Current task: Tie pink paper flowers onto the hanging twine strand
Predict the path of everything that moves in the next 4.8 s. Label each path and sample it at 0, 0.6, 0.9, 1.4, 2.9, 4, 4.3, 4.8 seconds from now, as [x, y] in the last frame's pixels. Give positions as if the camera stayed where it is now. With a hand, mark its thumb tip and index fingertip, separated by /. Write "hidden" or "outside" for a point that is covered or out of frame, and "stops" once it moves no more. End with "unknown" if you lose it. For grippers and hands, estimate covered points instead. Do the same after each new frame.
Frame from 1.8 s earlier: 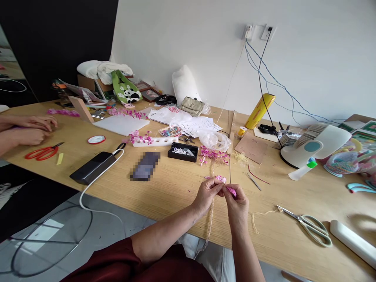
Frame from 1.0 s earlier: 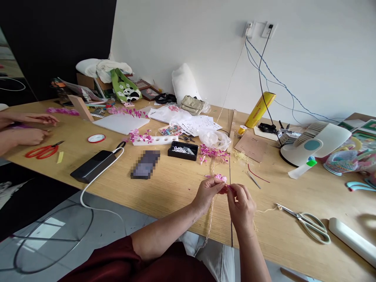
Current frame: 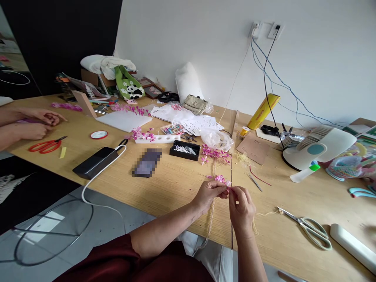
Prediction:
pink paper flower cluster: [223, 181] [225, 183] [226, 184] [229, 186] [238, 197] [230, 183] [231, 182] [236, 184]
left hand: [228, 186]/[230, 189] [226, 184]/[227, 186] [227, 185]/[227, 186] [231, 190]/[233, 196] [237, 197]/[236, 201] [229, 181]/[230, 184] [229, 180]/[229, 183] [232, 183]/[233, 184]
right hand: [231, 191]/[229, 188] [229, 192]/[232, 186] [229, 192]/[227, 193] [231, 194]/[230, 200] [242, 188]/[243, 195] [229, 197]/[229, 203] [232, 195]/[229, 198] [234, 187]/[234, 183]

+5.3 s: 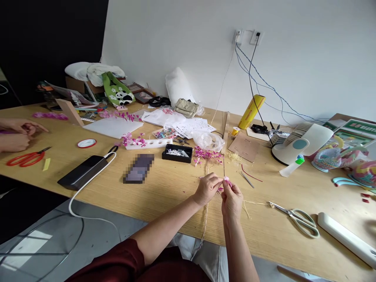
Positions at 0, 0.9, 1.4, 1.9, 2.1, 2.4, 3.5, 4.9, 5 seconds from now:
pink paper flower cluster: [226, 182] [233, 184] [234, 184] [234, 187] [232, 186] [232, 183] [230, 185] [225, 184] [225, 184]
thin cream thread: [250, 203] [253, 203] [257, 203] [258, 202] [258, 202] [258, 203] [257, 203] [263, 205] [262, 205]
left hand: [222, 182]/[225, 181] [228, 188]/[227, 187] [230, 187]/[230, 187] [230, 191]/[230, 193] [229, 191]/[229, 190] [228, 188]/[226, 187] [228, 190]/[228, 188] [224, 187]/[224, 189] [224, 187]/[224, 189]
right hand: [225, 181]/[225, 183] [231, 184]/[231, 185] [232, 186]/[233, 187] [231, 191]/[233, 189] [232, 191]/[232, 189] [231, 188]/[231, 190] [229, 189]/[230, 189] [232, 190]/[229, 187] [231, 192]/[228, 188]

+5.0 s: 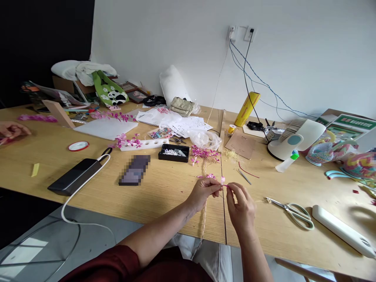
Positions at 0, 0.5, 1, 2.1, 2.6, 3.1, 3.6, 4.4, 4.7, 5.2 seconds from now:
pink paper flower cluster: [223, 183] [221, 182] [217, 180] [218, 179] [216, 180] [221, 186] [218, 184] [214, 174] [211, 176] [208, 195]
thin cream thread: [259, 201] [256, 202] [253, 198] [248, 198] [254, 201] [261, 200] [232, 197] [254, 196] [227, 194] [236, 193]
left hand: [221, 186]/[222, 187] [219, 183]/[220, 184] [214, 179]/[213, 180] [215, 180]/[214, 181] [214, 179]/[213, 181] [220, 189]/[219, 192] [218, 188]/[218, 189] [214, 173]/[212, 174] [208, 173]/[206, 174] [206, 194]/[203, 193]
right hand: [229, 190]/[225, 186] [225, 191]/[224, 186] [217, 186]/[217, 186] [214, 186]/[213, 185] [222, 189]/[220, 192] [223, 181]/[222, 186] [223, 182]/[221, 184] [223, 185]/[226, 193] [233, 198]/[230, 198] [242, 178]/[237, 176]

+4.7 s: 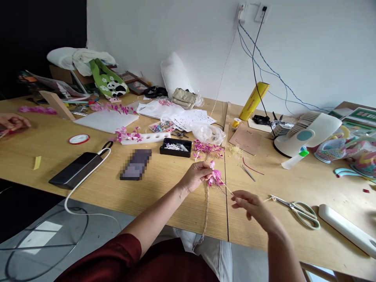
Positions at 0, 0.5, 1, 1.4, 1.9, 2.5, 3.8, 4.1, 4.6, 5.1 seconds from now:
pink paper flower cluster: [214, 173] [211, 194] [211, 198] [215, 186] [216, 179] [222, 174] [225, 177] [226, 178] [224, 176] [220, 175]
thin cream thread: [231, 193] [242, 193] [228, 198] [237, 195] [238, 196] [224, 195] [261, 200] stops
pink paper petal: hidden hidden [224, 179] [234, 173] [253, 169] [227, 179] hidden hidden hidden hidden
left hand: [212, 170]/[210, 171] [209, 193]/[206, 191] [210, 196]/[208, 194] [214, 187]/[210, 187] [213, 177]/[211, 179] [221, 176]/[222, 177] [225, 181]/[225, 181] [226, 182]/[226, 183] [223, 179]/[223, 180] [220, 175]/[220, 176]
right hand: [238, 197]/[234, 196] [247, 175]/[242, 174] [228, 179]/[227, 182] [233, 173]/[233, 174] [249, 172]/[251, 172] [231, 188]/[227, 187] [229, 183]/[226, 181] [229, 183]/[227, 182] [229, 187]/[230, 179] [227, 190]/[224, 193]

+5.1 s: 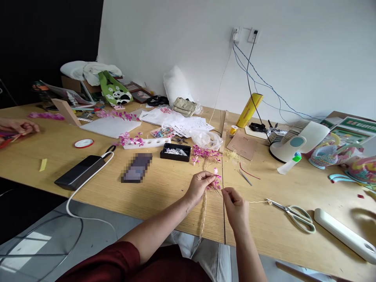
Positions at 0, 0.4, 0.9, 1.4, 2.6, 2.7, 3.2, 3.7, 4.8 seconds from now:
pink paper flower cluster: [216, 177] [221, 180] [215, 175] [228, 193] [212, 174] [212, 175] [205, 185] [206, 187] [205, 184]
thin cream thread: [254, 202] [257, 201] [254, 200] [230, 180] [247, 200] [246, 200] [222, 205] [231, 203] [225, 194]
pink paper petal: hidden hidden hidden hidden hidden hidden hidden [218, 184] [230, 176]
left hand: [217, 177]/[217, 178] [220, 179]/[223, 184] [215, 174]/[215, 175] [226, 191]/[225, 193] [212, 172]/[212, 175] [212, 173]/[212, 175] [202, 183]/[201, 184] [205, 184]/[204, 185] [205, 181]/[203, 183]
right hand: [223, 191]/[221, 194] [221, 188]/[222, 195] [222, 185]/[221, 191] [228, 175]/[230, 181] [214, 191]/[214, 198] [212, 191]/[213, 198] [225, 211]/[224, 214] [221, 184]/[221, 187] [230, 178]/[232, 180]

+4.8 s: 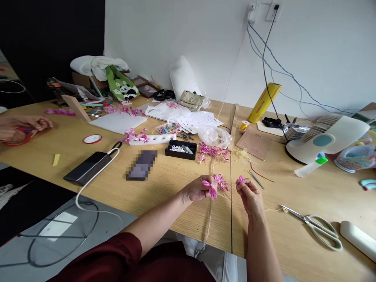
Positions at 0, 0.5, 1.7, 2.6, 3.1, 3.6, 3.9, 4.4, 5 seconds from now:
pink paper flower cluster: [211, 188] [212, 186] [220, 187] [220, 186] [221, 187] [221, 187] [221, 187] [220, 189] [220, 190]
thin cream thread: [233, 201] [232, 200] [260, 206] [256, 206] [257, 206] [257, 208] [264, 208] stops
pink paper petal: [240, 179] [244, 179] [227, 184] hidden hidden hidden hidden hidden hidden
left hand: [211, 186]/[209, 187] [213, 184]/[210, 184] [217, 185]/[217, 186] [218, 186]/[218, 183] [219, 187]/[219, 187] [219, 186]/[219, 187] [219, 187]/[219, 188] [221, 192]/[219, 194] [221, 192]/[219, 193]
right hand: [240, 183]/[242, 184] [243, 181]/[244, 180] [228, 186]/[227, 188] [227, 186]/[228, 190] [227, 187]/[228, 191] [228, 187]/[228, 187] [227, 186]/[229, 182] [224, 186]/[224, 185] [224, 186]/[226, 180]

